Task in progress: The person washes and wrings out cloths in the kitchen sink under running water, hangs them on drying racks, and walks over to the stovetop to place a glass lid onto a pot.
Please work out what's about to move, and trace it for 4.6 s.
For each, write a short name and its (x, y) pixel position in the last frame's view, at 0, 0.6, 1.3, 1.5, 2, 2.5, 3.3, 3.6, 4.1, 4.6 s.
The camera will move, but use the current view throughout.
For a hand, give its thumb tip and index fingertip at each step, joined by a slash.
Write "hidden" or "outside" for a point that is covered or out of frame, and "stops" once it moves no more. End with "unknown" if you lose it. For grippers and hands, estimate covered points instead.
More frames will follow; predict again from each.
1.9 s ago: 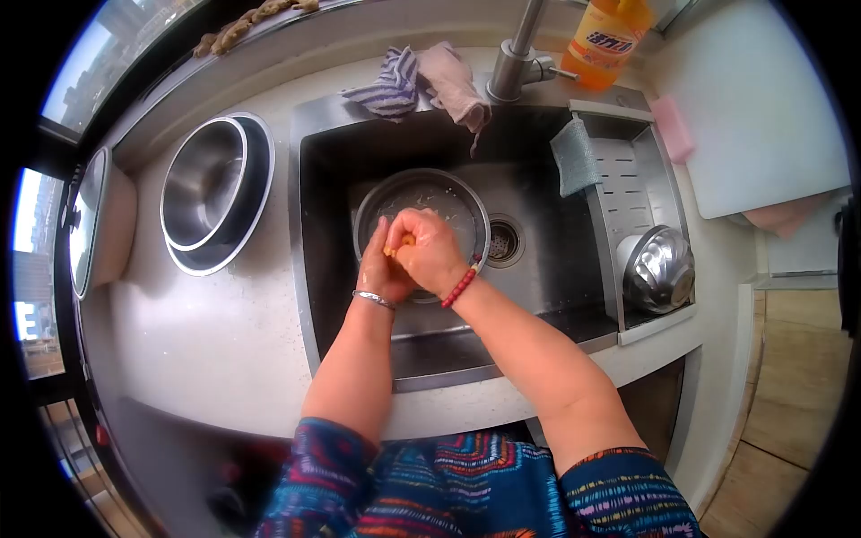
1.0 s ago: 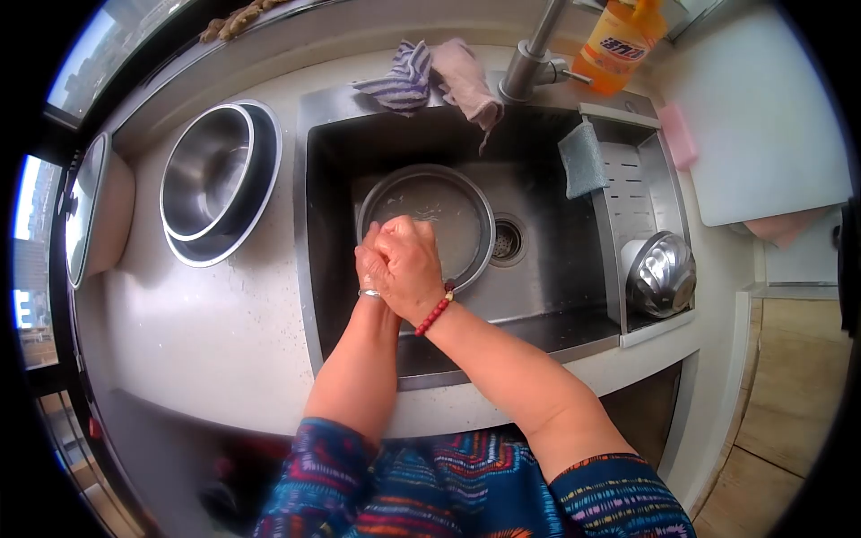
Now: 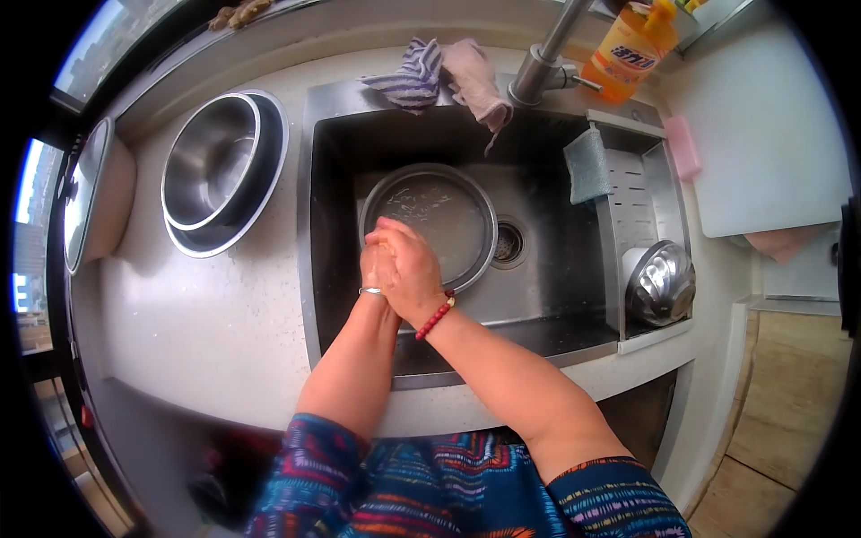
orange cloth: hidden (428, 253) (421, 257) (413, 248) (405, 240) (392, 238) (378, 247) (385, 238) (397, 222) (383, 238)
left hand: (389, 227)/(404, 232) (392, 214)/(406, 225) (413, 222)/(429, 222) (380, 217)/(396, 228) (379, 218)/(364, 218) (391, 239)/(402, 239) (366, 224)/(381, 224) (411, 225)/(428, 225) (395, 221)/(412, 222) (374, 217)/(394, 220)
right hand: (395, 240)/(387, 223) (451, 222)/(437, 214) (418, 203)/(417, 212) (360, 267)/(369, 260) (419, 259)/(422, 243) (367, 266)/(376, 257) (381, 259)/(375, 235) (407, 212)/(408, 192) (402, 233)/(392, 216) (375, 246)/(383, 230)

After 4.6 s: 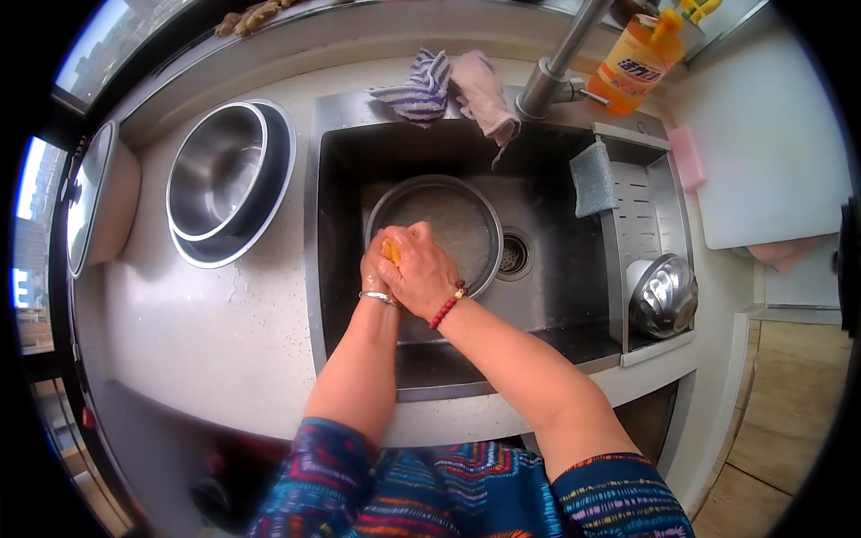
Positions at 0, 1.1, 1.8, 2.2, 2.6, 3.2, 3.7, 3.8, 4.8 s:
orange cloth: (390, 250) (386, 255) (423, 250) (426, 252) (429, 253) (404, 257) (399, 243) (402, 242) (429, 234)
left hand: (381, 228)/(401, 232) (377, 247)/(393, 249) (418, 237)/(433, 235) (402, 228)/(413, 229) (408, 232)/(405, 243) (390, 229)/(415, 244) (379, 236)/(400, 245) (377, 236)/(396, 245) (395, 214)/(445, 223)
right hand: (383, 259)/(391, 243) (373, 288)/(375, 278) (418, 215)/(411, 206) (400, 243)/(406, 233) (429, 221)/(427, 229) (375, 292)/(386, 278) (368, 259)/(371, 258) (364, 256)/(372, 259) (434, 198)/(440, 190)

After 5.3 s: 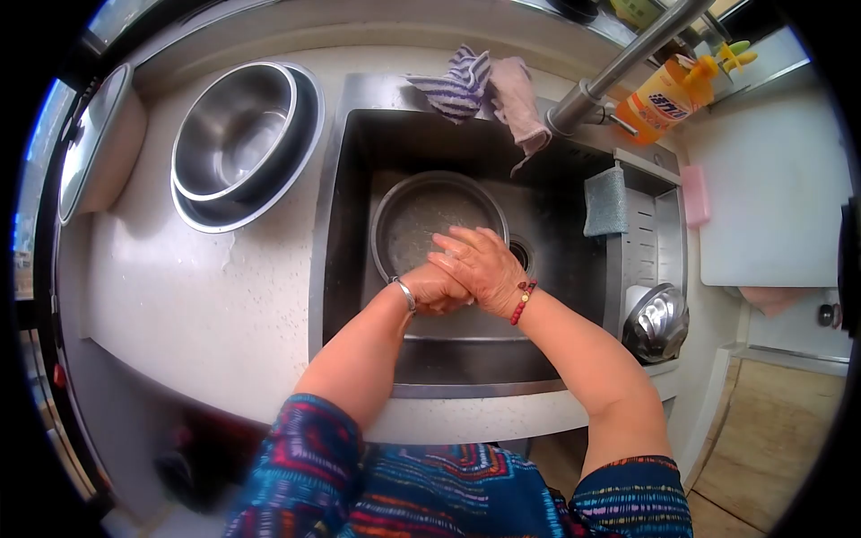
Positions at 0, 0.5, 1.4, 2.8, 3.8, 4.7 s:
orange cloth: hidden hidden (477, 282) (373, 221) (387, 221) (424, 236)
shallow steel basin: (440, 238) (440, 238) (440, 238) (498, 250) (436, 249) (436, 249)
metal faucet lever: (623, 124) (623, 124) (623, 124) (623, 124) (623, 124) (622, 101)
left hand: (466, 299)/(470, 285) (467, 287)/(464, 282) (487, 268)/(457, 269) (389, 227)/(370, 224) (405, 230)/(386, 222) (425, 259)/(408, 244)
right hand: (459, 273)/(437, 253) (479, 284)/(479, 275) (464, 306)/(478, 304) (536, 228)/(537, 208) (620, 146)/(630, 147) (634, 98)/(630, 107)

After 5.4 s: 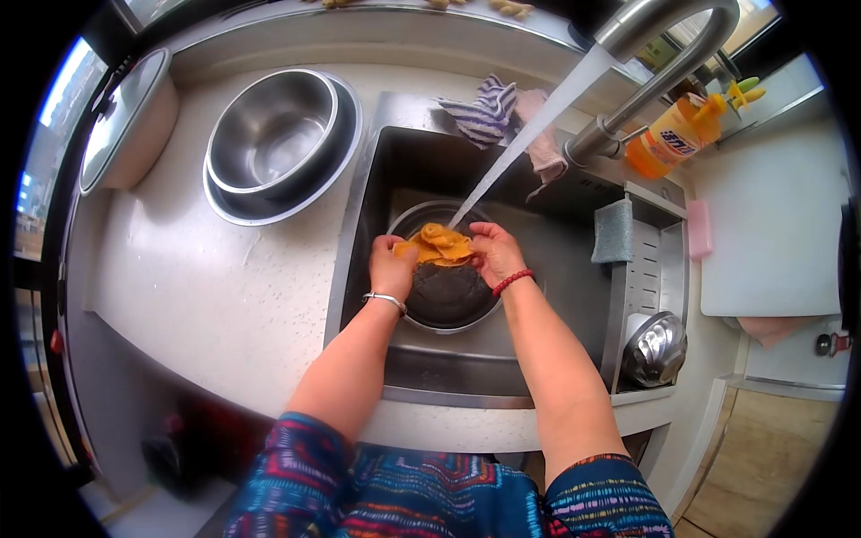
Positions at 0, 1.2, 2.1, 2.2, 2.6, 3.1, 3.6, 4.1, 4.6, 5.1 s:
orange cloth: (437, 246) (423, 259) (434, 277) (435, 279) (438, 285) (437, 254) (430, 273) (454, 260) (405, 276) (403, 266)
left hand: (415, 247)/(405, 242) (404, 234)/(406, 230) (427, 251)/(445, 255) (432, 252)/(451, 257) (438, 260)/(448, 267) (421, 234)/(413, 246) (423, 247)/(444, 250) (437, 260)/(436, 250) (405, 240)/(425, 251) (404, 242)/(424, 249)
right hand: (470, 243)/(471, 227) (417, 239)/(419, 231) (421, 243)/(430, 247) (441, 227)/(442, 232) (455, 224)/(439, 247) (451, 271)/(451, 265) (433, 225)/(436, 236) (481, 229)/(487, 231) (409, 273)/(413, 270) (409, 248)/(421, 256)

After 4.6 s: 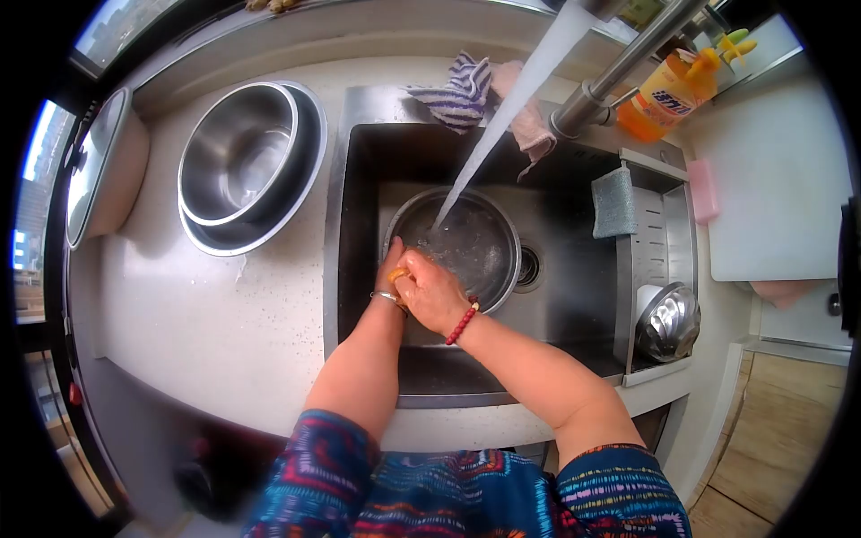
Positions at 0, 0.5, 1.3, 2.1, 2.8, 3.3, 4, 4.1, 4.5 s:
orange cloth: (400, 277) (394, 270) (453, 280) (429, 241) (447, 273) hidden hidden hidden (510, 297)
left hand: (395, 238)/(418, 247) (392, 244)/(414, 248) (438, 234)/(467, 254) (448, 258)/(443, 255) (469, 309)/(461, 299) (468, 308)/(457, 303) (506, 319)/(487, 323) (522, 356)/(504, 352) (517, 317)/(513, 310)
right hand: (401, 276)/(405, 272) (396, 252)/(409, 259) (451, 243)/(460, 245) (627, 106)/(641, 92) (464, 293)/(431, 276) (464, 298)/(453, 271) (508, 326)/(479, 313) (513, 327)/(494, 321) (521, 292)/(525, 291)

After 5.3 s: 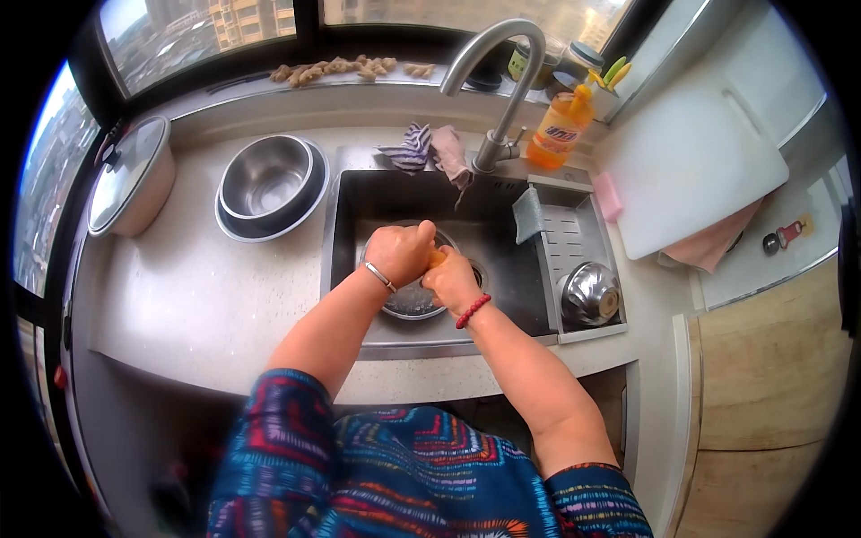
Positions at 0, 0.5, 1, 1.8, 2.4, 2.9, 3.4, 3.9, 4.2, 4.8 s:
orange cloth: (436, 257) (436, 249) (439, 265) (409, 289) (564, 248) (746, 245) (781, 195) (778, 190) (772, 193) hidden
left hand: (433, 246)/(422, 242) (436, 277)/(422, 244) (433, 275)/(420, 253) (384, 252)/(392, 250) (359, 232)/(364, 246) (435, 240)/(434, 253) (419, 259)/(419, 269) (425, 251)/(428, 264) (422, 249)/(423, 261) (387, 260)/(388, 267)
right hand: (424, 276)/(425, 261) (443, 249)/(452, 236) (453, 248)/(454, 234) (426, 275)/(417, 271) (624, 239)/(600, 217) (771, 255)/(765, 238) (806, 194)/(795, 182) (755, 195)/(757, 195) (733, 234)/(737, 232) (464, 200)/(463, 190)

